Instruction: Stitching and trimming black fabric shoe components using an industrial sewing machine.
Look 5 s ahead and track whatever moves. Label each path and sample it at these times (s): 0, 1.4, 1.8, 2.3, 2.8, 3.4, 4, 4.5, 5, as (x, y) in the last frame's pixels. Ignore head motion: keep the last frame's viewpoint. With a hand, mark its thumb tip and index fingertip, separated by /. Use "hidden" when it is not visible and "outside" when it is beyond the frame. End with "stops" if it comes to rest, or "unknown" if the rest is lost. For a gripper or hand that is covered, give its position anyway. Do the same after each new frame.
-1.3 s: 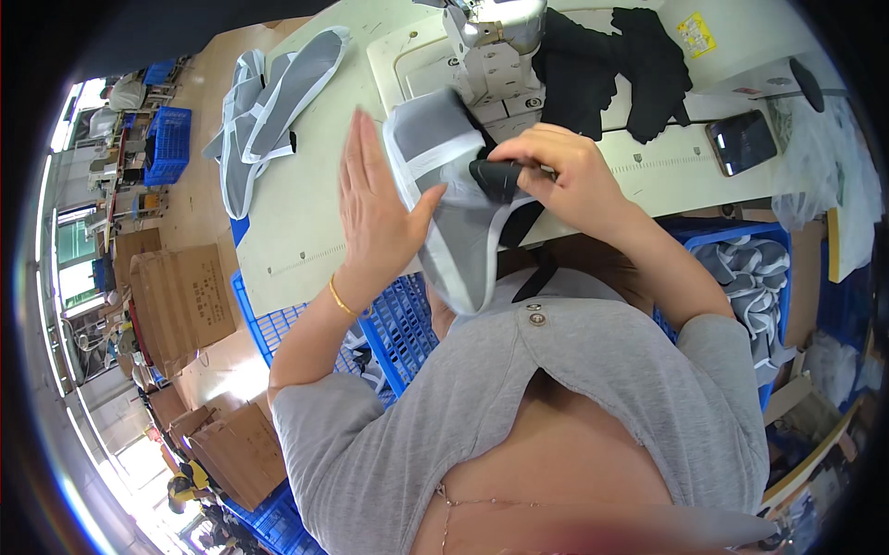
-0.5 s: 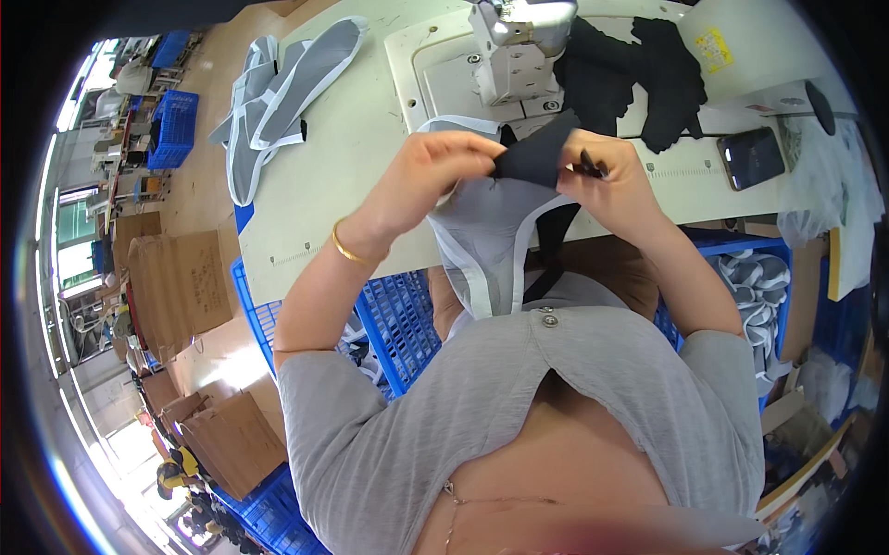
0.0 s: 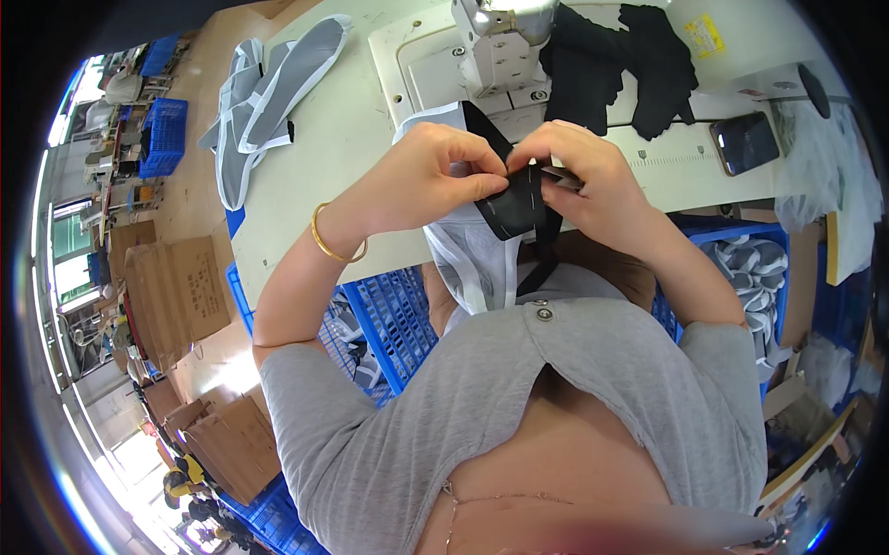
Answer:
grey shoe upper with white trim and black lining: (472, 236) (475, 236) (466, 232) (457, 218) (356, 100) (341, 69) (354, 22) (316, 30) outside
metal thread snips: (560, 176) (556, 181) (559, 185) (570, 176) (565, 62) (569, 53) (566, 58) (567, 47) (551, 42)
left hand: (496, 188)/(495, 185) (508, 190)/(501, 178) (493, 183)/(479, 172) (477, 176)/(476, 166) (432, 11)/outside (369, 100)/(368, 53) (377, 72)/(369, 36) (486, 62)/(489, 35) (474, 41)/(475, 13)
right hand: (536, 180)/(523, 169) (543, 180)/(542, 166) (553, 185)/(541, 169) (551, 182)/(543, 165) (505, 56)/(499, 69) (507, 44)/(498, 58) (504, 45)/(500, 66) (507, 35)/(487, 48) (498, 37)/(479, 60)

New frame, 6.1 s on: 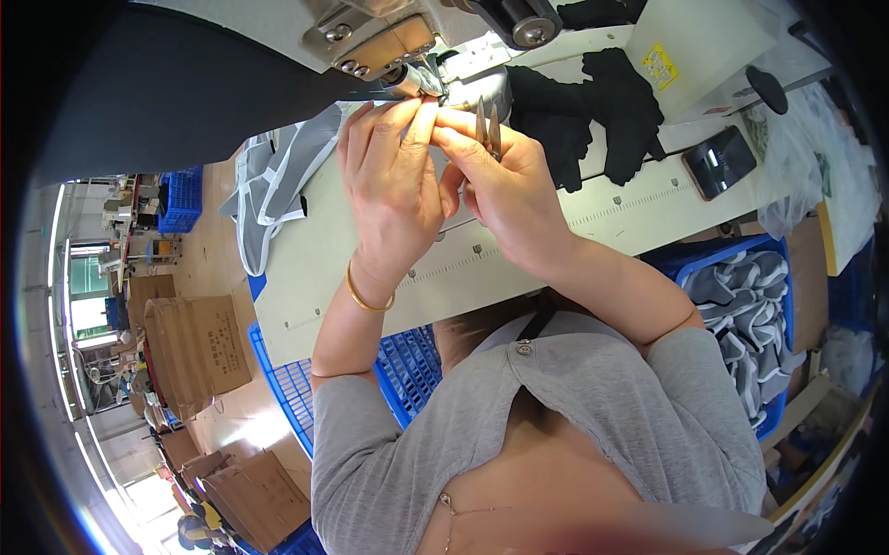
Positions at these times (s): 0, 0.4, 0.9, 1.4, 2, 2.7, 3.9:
grey shoe upper with white trim and black lining: (372, 94) (372, 90) (411, 99) (375, 241) (473, 284) stops
metal thread snips: (488, 132) (488, 132) (501, 180) (460, 255) (477, 205) (487, 247) (443, 200)
left hand: (419, 144)/(432, 107) (420, 139)/(430, 105) (403, 107)/(403, 77) (370, 237)/(374, 224) (432, 216)/(449, 229) (423, 212)/(443, 223) (438, 227)/(438, 208)
right hand: (446, 136)/(421, 141) (443, 138)/(417, 133) (466, 195)/(446, 179) (438, 286)/(430, 267) (475, 222)/(478, 194) (493, 264)/(492, 233) (454, 218)/(461, 188)

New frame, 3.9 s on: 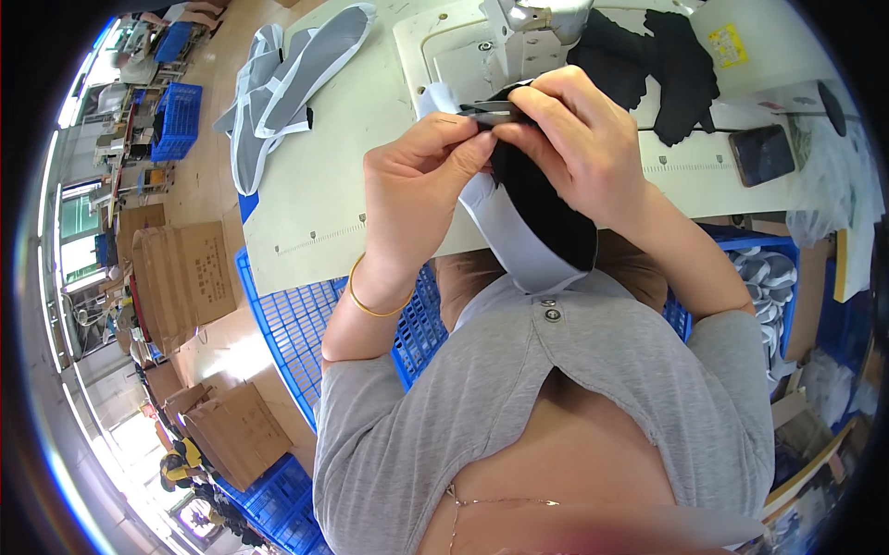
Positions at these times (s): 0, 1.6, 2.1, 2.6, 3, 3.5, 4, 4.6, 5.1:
grey shoe upper with white trim and black lining: (313, 67) (313, 67) (432, 192) (473, 185) (443, 202) (502, 213) (509, 220) (521, 220) (538, 240)
metal thread snips: (493, 112) (526, 170) (405, 142) (417, 134) (483, 163) (523, 134) (553, 200) (705, 87) (582, 169)
black fabric piece: (683, 76) (683, 76) (683, 76) (683, 76) (683, 76) (683, 76) (683, 76) (675, 78) (504, 213)
left hand: (483, 142)/(485, 121) (279, 169)/(255, 151) (494, 226)/(489, 206) (393, 197)/(370, 189) (425, 161)/(425, 174) (433, 191)/(453, 180) (476, 142)/(488, 164) (490, 135)/(489, 166) (487, 148)/(508, 152)
right hand: (502, 135)/(520, 102) (501, 178)/(494, 155) (385, 155)/(385, 92) (400, 158)/(394, 139) (438, 181)/(431, 133) (488, 147)/(493, 152) (534, 196)/(537, 186) (683, 89)/(698, 87) (543, 189)/(544, 176)

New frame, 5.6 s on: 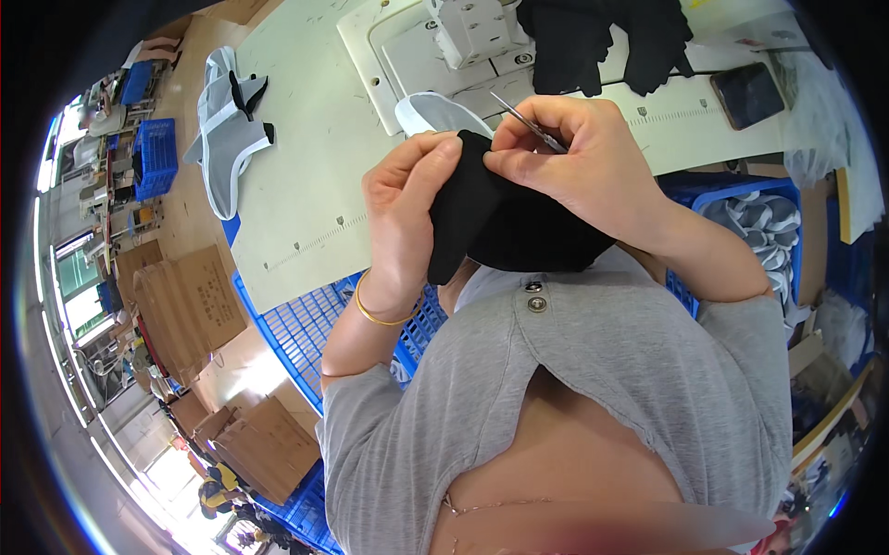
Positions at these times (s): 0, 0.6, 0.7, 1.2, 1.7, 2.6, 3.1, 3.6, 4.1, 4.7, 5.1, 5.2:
grey shoe upper with white trim and black lining: (525, 222) (516, 215) (516, 213) (492, 164) (481, 133) (485, 125) (505, 121) (491, 142) (472, 134) (476, 103) (469, 79) (469, 81)
metal thread snips: (535, 128) (537, 146) (541, 139) (553, 57) (541, 39) (546, 10) (539, 18) (548, 43) (542, 55) (537, 4) outside outside
black fabric piece: (465, 201) (465, 193) (466, 189) (421, 90) (409, 54) (413, 34) outside outside outside outside outside outside
left hand: (446, 145)/(466, 144) (437, 147)/(444, 133) (440, 142)/(444, 128) (421, 28)/(421, 25) outside outside (442, 55)/(456, 5) (444, 53)/(460, 6) (430, 44)/(453, 16) (420, 29)/outside (405, 14)/outside (405, 16)/outside
right hand: (499, 161)/(510, 159) (515, 168)/(524, 149) (517, 163)/(529, 148) (503, 78)/(505, 87) (484, 41)/(507, 71) (495, 16)/(515, 43) (488, 18)/(533, 48) (495, 66)/(498, 61) (491, 71)/(500, 69) (484, 23)/(486, 30) (473, 6)/(471, 5) (472, 9)/(470, 8)

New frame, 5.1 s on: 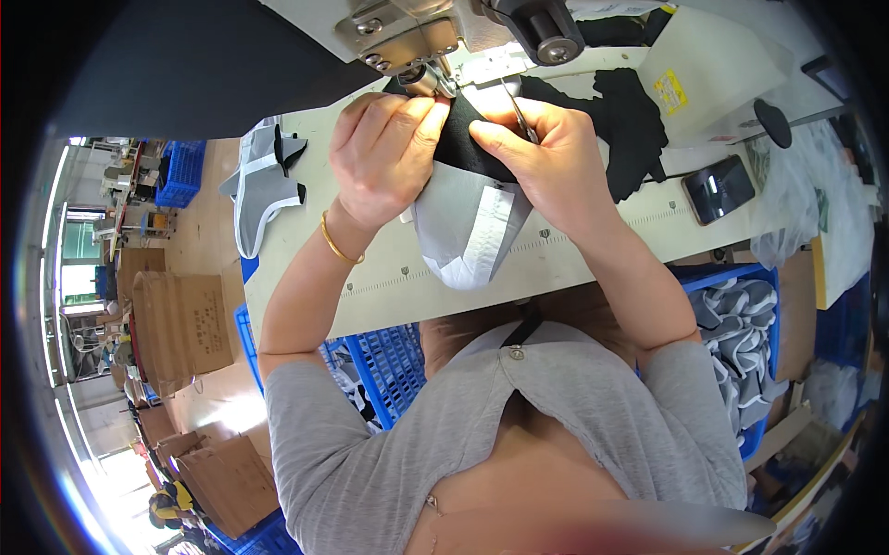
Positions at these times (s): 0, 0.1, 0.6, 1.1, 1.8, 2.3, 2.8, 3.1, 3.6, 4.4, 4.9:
grey shoe upper with white trim and black lining: (467, 194) (467, 196) (452, 173) (435, 260) (448, 251) (474, 271) (466, 271) (463, 267) (457, 267) (450, 269) (445, 267)
metal thread snips: (521, 118) (521, 122) (508, 131) (547, 184) (504, 239) (531, 235) (571, 137) (575, 148) (569, 147) (562, 173) (558, 185)
black fabric piece: (403, 89) (403, 89) (383, 106) (487, 199) (506, 259) (517, 295) (519, 283) (515, 278) (513, 280) (507, 285) (504, 279)
black fabric piece: (556, 97) (556, 97) (556, 97) (556, 97) (556, 97) (556, 97) (556, 97) (556, 97) (556, 97) (536, 163) (462, 261)
left hand: (428, 133)/(439, 104) (428, 135)/(437, 107) (412, 108)/(400, 83) (385, 225)/(393, 207) (439, 274)/(449, 237) (463, 242)/(459, 239) (459, 242)/(453, 241) (446, 224)/(447, 222) (444, 230)/(442, 225) (439, 235)/(440, 232) (430, 229)/(430, 224)
right hand: (476, 136)/(476, 133) (476, 138)/(475, 134) (479, 133)/(496, 116) (511, 189)/(502, 181) (497, 240)/(483, 217) (504, 221)/(507, 227) (566, 141)/(572, 131) (571, 142)/(571, 131) (566, 148)/(568, 138) (567, 165)/(555, 154) (520, 207)/(513, 196)

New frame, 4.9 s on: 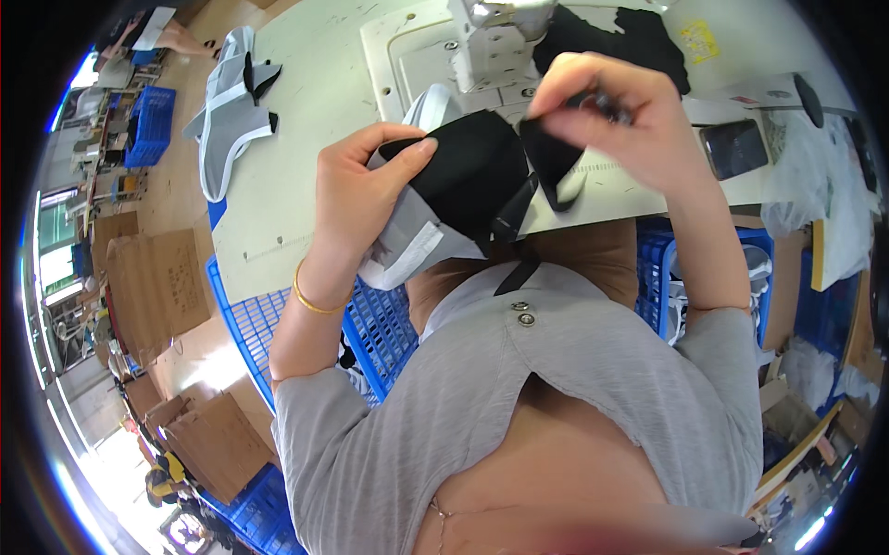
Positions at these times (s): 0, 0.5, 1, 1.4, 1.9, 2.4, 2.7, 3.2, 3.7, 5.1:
grey shoe upper with white trim and black lining: (444, 194) (433, 214) (437, 207) (438, 194) (434, 188) (371, 72) (388, 43) (384, 40) (377, 48) (331, 9)
metal thread snips: (597, 104) (490, 115) (523, 110) (553, 108) (553, 103) (534, 79) (557, 55) (550, 55) (547, 43) (535, 49)
black fabric piece: (515, 211) (532, 210) (533, 202) (529, 192) (523, 195) (416, 143) (441, 104) (430, 104) (415, 94) hidden
black fabric piece: (551, 155) (466, 188) (476, 174) (484, 162) (483, 161) (439, 50) (472, 6) (462, 9) (426, 21) outside
left hand: (428, 149)/(426, 143) (408, 138)/(439, 146) (441, 151)/(441, 148) (429, 156)/(424, 147) (428, 151)/(425, 142) (432, 18)/(437, 7) outside outside outside (447, 38)/(467, 6)
right hand: (550, 124)/(540, 110) (466, 143)/(460, 119) (488, 131)/(492, 113) (508, 126)/(515, 125) (506, 120)/(517, 125) (474, 95)/(475, 104) (501, 55)/(493, 61) (494, 51)/(487, 59) (486, 46)/(484, 51) (490, 60)/(458, 22)

